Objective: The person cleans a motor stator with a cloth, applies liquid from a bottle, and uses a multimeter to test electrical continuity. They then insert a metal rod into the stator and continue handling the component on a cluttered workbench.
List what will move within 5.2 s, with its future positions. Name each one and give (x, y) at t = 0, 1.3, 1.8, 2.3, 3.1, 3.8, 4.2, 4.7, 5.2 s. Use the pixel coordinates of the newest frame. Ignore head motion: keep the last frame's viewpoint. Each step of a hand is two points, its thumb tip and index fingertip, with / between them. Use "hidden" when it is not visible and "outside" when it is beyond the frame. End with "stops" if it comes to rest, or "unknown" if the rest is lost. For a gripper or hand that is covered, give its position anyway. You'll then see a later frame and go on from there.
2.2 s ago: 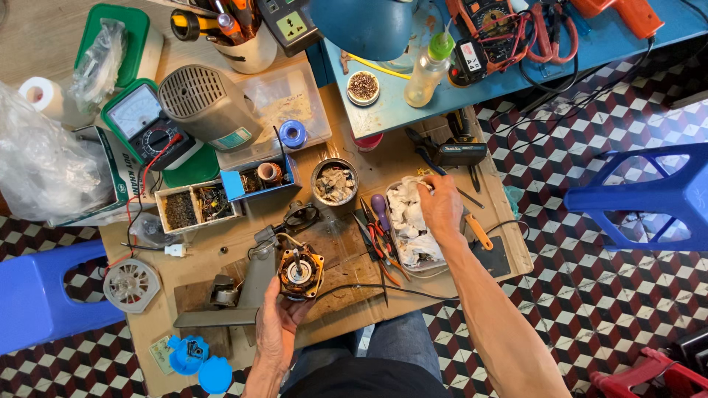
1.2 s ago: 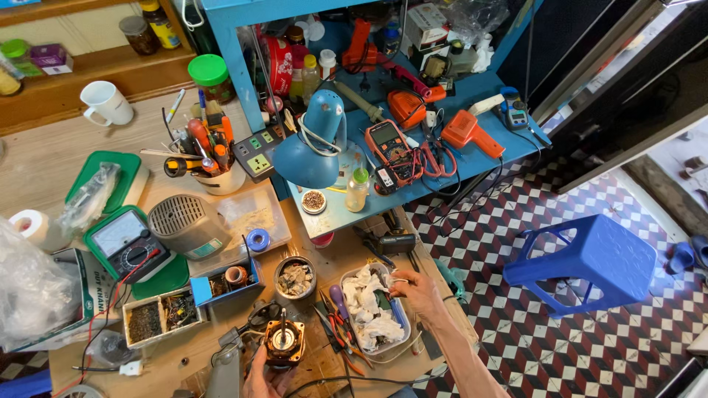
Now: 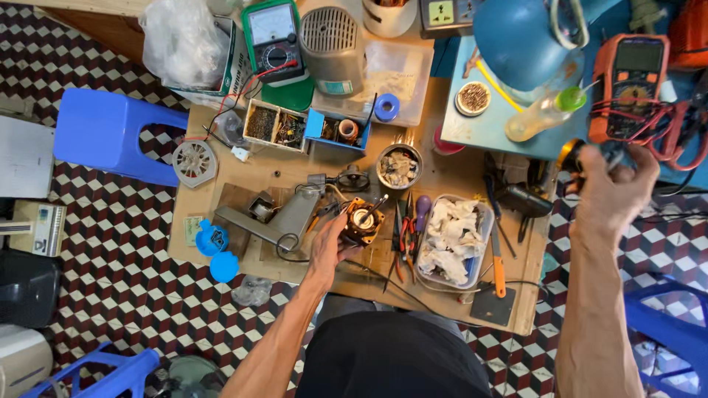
motor stator with shaft: (362, 221) (357, 234) (353, 233) (352, 231) (355, 234) (359, 234) (359, 233) (360, 235) (349, 235)
black headlamp with white label: (592, 160) (428, 247) (416, 247) (412, 251) (408, 248) (408, 249) (401, 250) (405, 250) (522, 269)
left hand: (340, 219)/(350, 216) (336, 226)/(347, 216) (330, 225)/(345, 218) (330, 221)/(347, 216) (334, 225)/(348, 215) (340, 225)/(348, 216) (337, 224)/(345, 217) (338, 224)/(345, 218) (326, 227)/(339, 220)
right hand: (588, 149)/(622, 144) (410, 243)/(444, 220) (396, 243)/(429, 219) (391, 248)/(427, 224) (387, 245)/(422, 219) (386, 246)/(422, 220) (379, 248)/(415, 220) (385, 246)/(421, 218) (506, 253)/(542, 246)

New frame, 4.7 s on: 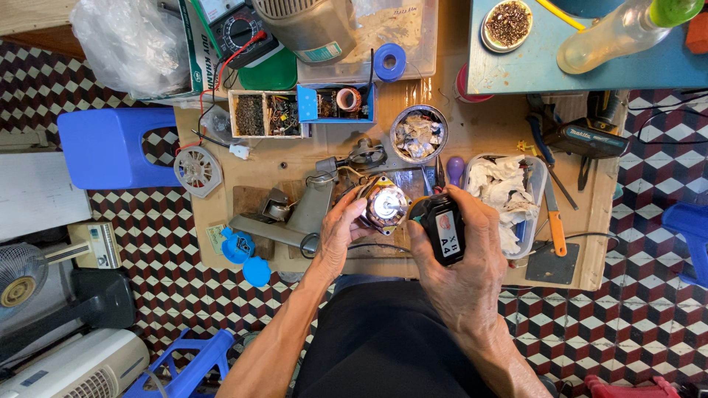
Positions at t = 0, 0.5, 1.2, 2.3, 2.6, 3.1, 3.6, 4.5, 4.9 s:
motor stator with shaft: (385, 205) (373, 206) (354, 209) (354, 216) (353, 223) stops
black headlamp with white label: (441, 228) (596, 218) (675, 25) (681, 49) stops
crumpled white rag: (502, 192) (502, 192) (502, 192) (484, 194) (500, 212) (489, 206) (491, 200) (486, 227) (485, 228)
left hand: (357, 201)/(364, 187) (344, 205)/(359, 190) (324, 209)/(343, 204) (323, 216)/(345, 203) (323, 219)/(346, 211) (324, 220)/(344, 214) stops
right hand: (415, 227)/(455, 188) (575, 205)/(625, 186) (630, 31)/outside (482, 185)/(485, 180) (541, 230)/(553, 202) (481, 259)/(498, 249) (482, 214)/(526, 191) (483, 253)/(505, 237) (493, 253)/(483, 232)

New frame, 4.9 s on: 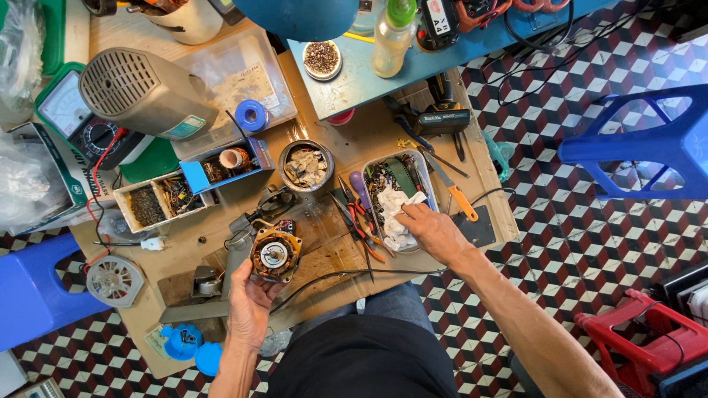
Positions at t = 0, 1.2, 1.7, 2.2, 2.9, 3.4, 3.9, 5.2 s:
motor stator with shaft: (275, 254) (276, 256) (278, 261) (283, 256) (297, 236) (296, 224) (289, 216) (268, 223)
crumpled white rag: (397, 213) (390, 193) (377, 176) (384, 181) stops
small silver cylindrical tool with wire end: hidden hidden hidden hidden (426, 210) (423, 205) (395, 195) (304, 197)
left hand: (244, 263)/(264, 250) (247, 262)/(268, 249) (247, 269)/(265, 252) (251, 264)/(271, 248) (266, 242)/(285, 228) (263, 228)/(278, 214) (255, 219)/(281, 214) (236, 228)/(250, 217)
right hand: (412, 232)/(395, 217) (398, 231)/(402, 224) (389, 172)/(384, 164) (394, 223)/(398, 217) (416, 214)/(420, 206) (412, 207)/(418, 201) (379, 192)/(382, 186) (294, 203)/(295, 193)

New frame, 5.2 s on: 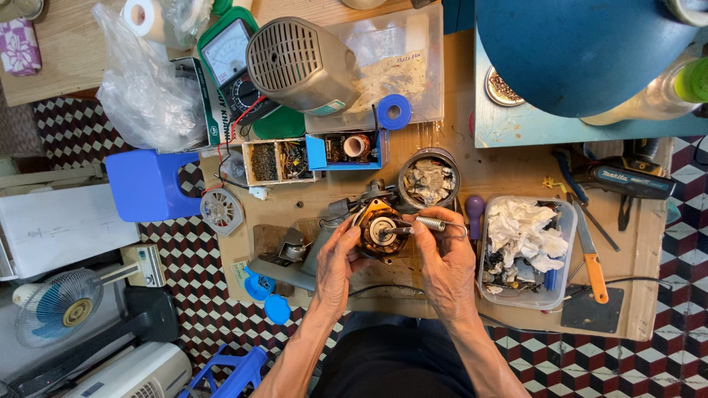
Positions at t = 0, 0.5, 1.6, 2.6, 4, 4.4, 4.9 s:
motor stator with shaft: (381, 230) (372, 233) (371, 243) (372, 248) stops
small silver cylindrical tool with wire end: (431, 223) (415, 230) (406, 240) (410, 235) stops
left hand: (351, 229)/(362, 214) (340, 233)/(363, 225) (343, 245)/(351, 227) (344, 249)/(352, 231) stops
right hand: (419, 227)/(422, 214) (402, 233)/(409, 220) (392, 244)/(396, 227) (397, 238)/(401, 225) stops

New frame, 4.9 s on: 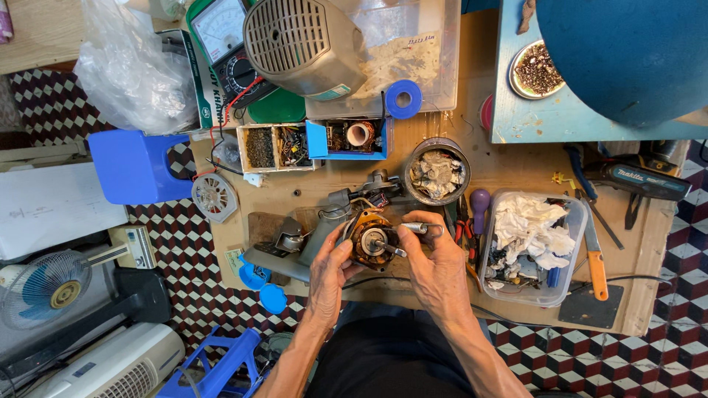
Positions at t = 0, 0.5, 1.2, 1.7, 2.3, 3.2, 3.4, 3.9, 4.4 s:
motor stator with shaft: (373, 241) (374, 243) (381, 247) (372, 270) (353, 283) (347, 292) (365, 288) (413, 269) (420, 260)
left hand: (344, 242)/(352, 223) (345, 246)/(352, 226) (373, 257)/(357, 225) (352, 279)/(349, 251) (327, 295)/(333, 267) (321, 305)/(327, 275) (336, 297)/(344, 269) (386, 281)/(392, 263) (396, 274)/(419, 265)
right hand: (402, 231)/(406, 220) (403, 235)/(407, 225) (528, 246)/(547, 233) (446, 226)/(449, 211) (408, 169)/(414, 141) (401, 191)/(416, 183) (406, 191)/(417, 173) (445, 287)/(440, 254) (440, 281)/(431, 246)

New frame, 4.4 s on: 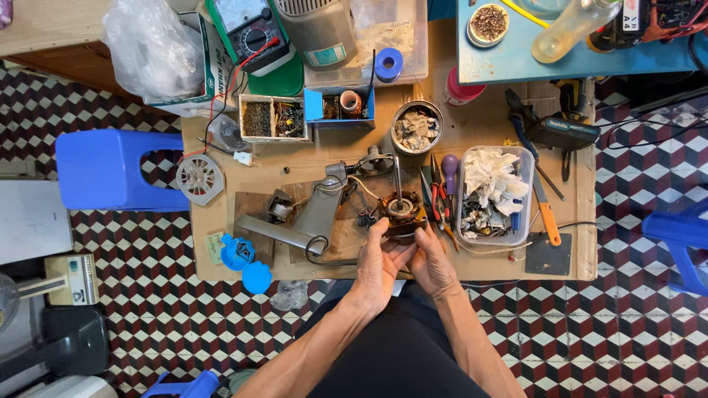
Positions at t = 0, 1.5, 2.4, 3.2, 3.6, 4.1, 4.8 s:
motor stator with shaft: (400, 214) (414, 202) (419, 210) (420, 211) (419, 214) (415, 228) (418, 229)
small metal washer: hidden hidden hidden (225, 248) (273, 199) (359, 180) (402, 170)
left hand: (382, 221)/(400, 219) (234, 256)/(225, 251) (251, 253)/(245, 250) (227, 248)/(225, 252) (256, 209)/(268, 199) (348, 189)/(355, 177) (394, 165)/(403, 173)
right hand: (419, 230)/(408, 209) (428, 204)/(413, 187) (433, 216)/(423, 191) (431, 216)/(422, 191) (435, 220)/(419, 195) (439, 230)/(417, 211) (440, 233)/(417, 216)

